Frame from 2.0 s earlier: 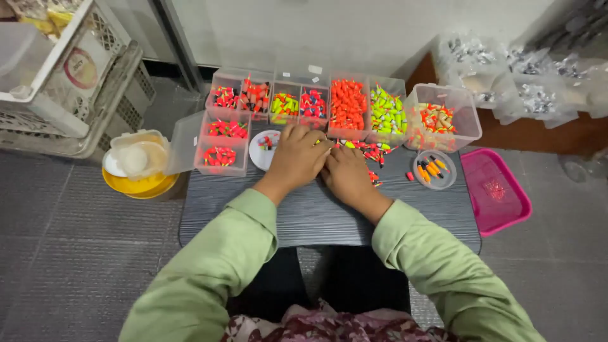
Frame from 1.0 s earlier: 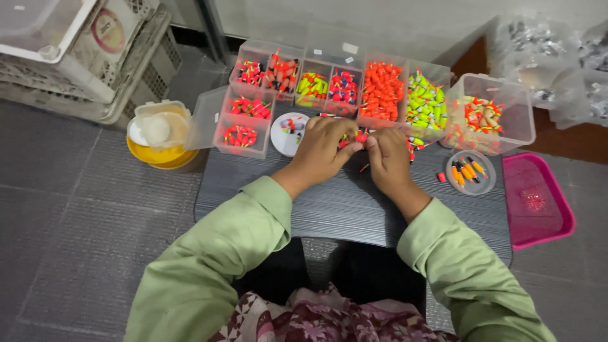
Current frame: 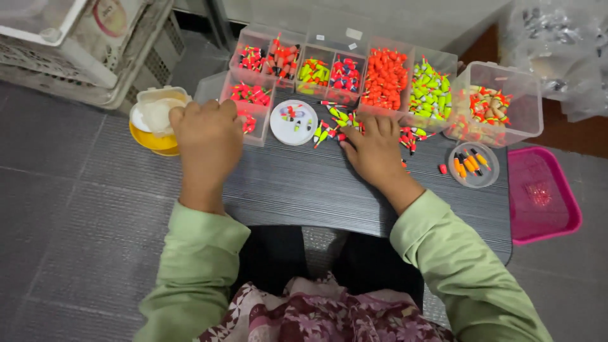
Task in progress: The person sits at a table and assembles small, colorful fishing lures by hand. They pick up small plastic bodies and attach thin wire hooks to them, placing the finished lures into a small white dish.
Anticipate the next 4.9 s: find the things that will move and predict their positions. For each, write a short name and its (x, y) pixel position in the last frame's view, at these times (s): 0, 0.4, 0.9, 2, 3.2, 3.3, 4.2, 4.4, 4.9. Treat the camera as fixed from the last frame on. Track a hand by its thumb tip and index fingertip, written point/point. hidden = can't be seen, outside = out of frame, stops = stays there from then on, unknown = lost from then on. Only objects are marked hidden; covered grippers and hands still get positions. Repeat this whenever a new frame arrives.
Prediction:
left hand: (239, 120)/(229, 119) (360, 130)/(355, 128) (355, 128)/(359, 116) (356, 127)/(360, 118) (329, 138)/(329, 123) (332, 132)/(331, 120) (358, 134)/(358, 123) (355, 128)/(352, 126) (358, 132)/(358, 121)
right hand: (345, 143)/(345, 129) (362, 133)/(362, 123) (361, 128)/(361, 130) (367, 125)/(362, 132) (379, 81)/(377, 75) (371, 95)/(373, 87) (367, 128)/(361, 138) stops

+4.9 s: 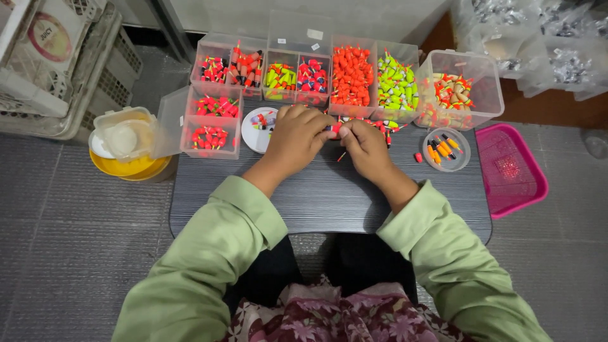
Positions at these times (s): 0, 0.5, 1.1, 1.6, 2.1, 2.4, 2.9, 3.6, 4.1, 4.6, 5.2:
left hand: (334, 134)/(333, 123) (335, 134)/(334, 120) (332, 130)/(329, 128) (332, 132)/(331, 123) (332, 132)/(331, 122) (292, 94)/(293, 81) (306, 108)/(304, 100) (333, 133)/(333, 124) (338, 136)/(334, 125) stops
right hand: (343, 128)/(338, 136) (343, 129)/(339, 137) (343, 127)/(340, 134) (342, 129)/(339, 136) (343, 126)/(339, 139) (337, 77)/(340, 74) (295, 147)/(307, 141) (347, 128)/(342, 139) (345, 129)/(342, 137) (345, 129)/(342, 135) (345, 129)/(340, 133)

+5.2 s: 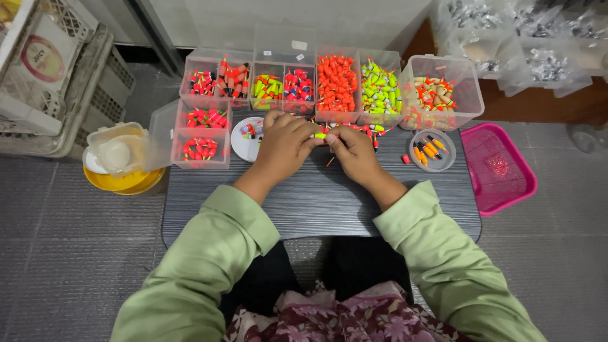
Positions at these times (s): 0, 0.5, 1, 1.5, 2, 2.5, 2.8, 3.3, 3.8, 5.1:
yellow and white fishing float: (320, 136) (320, 136) (321, 134) (383, 100) hidden hidden hidden hidden hidden hidden
left hand: (323, 140)/(318, 132) (322, 140)/(318, 131) (318, 133)/(316, 129) (307, 129)/(309, 116) (312, 149)/(312, 142) (312, 140)/(310, 137) stops
right hand: (329, 136)/(325, 139) (328, 136)/(325, 142) (326, 137)/(324, 141) (378, 105)/(382, 94) (329, 148)/(328, 137) (328, 139)/(325, 133) (325, 137)/(326, 135) (323, 140)/(327, 131) (325, 138)/(327, 136) (323, 139)/(326, 131)

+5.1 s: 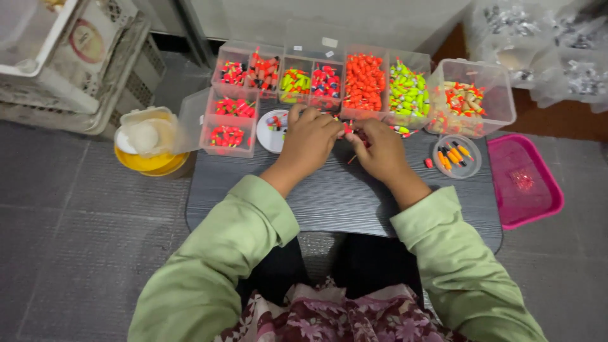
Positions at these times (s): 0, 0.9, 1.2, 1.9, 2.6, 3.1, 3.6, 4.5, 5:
yellow and white fishing float: hidden (314, 136) (314, 136) (337, 127) (339, 124) stops
left hand: (341, 133)/(339, 131) (236, 87)/(230, 71) (289, 97)/(292, 85) (328, 128)/(327, 125) (329, 124)/(326, 125) (333, 123)/(330, 123) stops
right hand: (349, 136)/(352, 129) (357, 160)/(353, 150) (319, 150)/(321, 138) (340, 128)/(342, 126) (341, 129)/(343, 120) (343, 127)/(345, 129) (339, 130)/(344, 118) (342, 130)/(346, 122) (338, 131)/(345, 117)

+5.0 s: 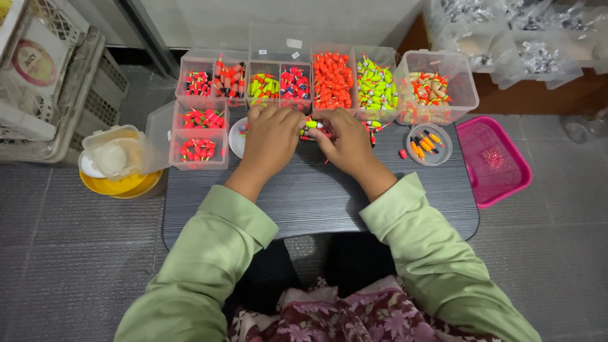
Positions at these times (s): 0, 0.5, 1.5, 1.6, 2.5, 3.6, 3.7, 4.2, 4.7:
yellow and white fishing float: (312, 124) (314, 120) (309, 125) (310, 123) (312, 120) (312, 121) (312, 121) (313, 122) (379, 100)
right hand: (310, 133)/(315, 118) (321, 126)/(321, 117) (315, 131)/(316, 120) (315, 128)/(316, 121) (315, 129)/(316, 114) (315, 127)/(316, 116) (314, 127)/(317, 120) (312, 128)/(316, 120) (370, 92)/(374, 82)

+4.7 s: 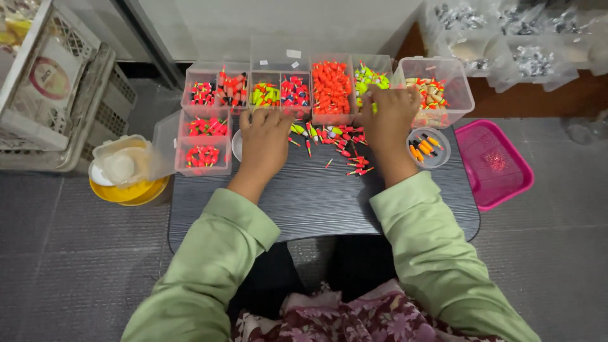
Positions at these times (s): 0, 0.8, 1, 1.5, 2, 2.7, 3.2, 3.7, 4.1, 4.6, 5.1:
small yellow fishing float: hidden (304, 131) (306, 130) (306, 129) (280, 124) (242, 118) (263, 135) (284, 152) (310, 180) (309, 187) (307, 225)
slim pink and black fishing float: hidden hidden hidden (353, 173) (353, 173) (353, 173) (353, 173) (318, 179) hidden hidden hidden
left hand: (290, 130)/(292, 120) (306, 133)/(302, 125) (310, 136)/(304, 125) (306, 129)/(309, 121) (286, 121)/(286, 117) (247, 133)/(248, 126) (238, 130)/(240, 122) (284, 154)/(288, 145) (313, 186)/(312, 174) (309, 191)/(311, 187) (312, 188)/(315, 182)
right hand: (366, 99)/(369, 89) (309, 141)/(308, 127) (312, 133)/(311, 125) (343, 135)/(342, 128) (442, 159)/(453, 159) (390, 178)/(405, 171) (355, 192)/(365, 182) (320, 184)/(327, 179) (322, 186)/(323, 184) (322, 187)/(323, 186) (319, 183)/(324, 185)

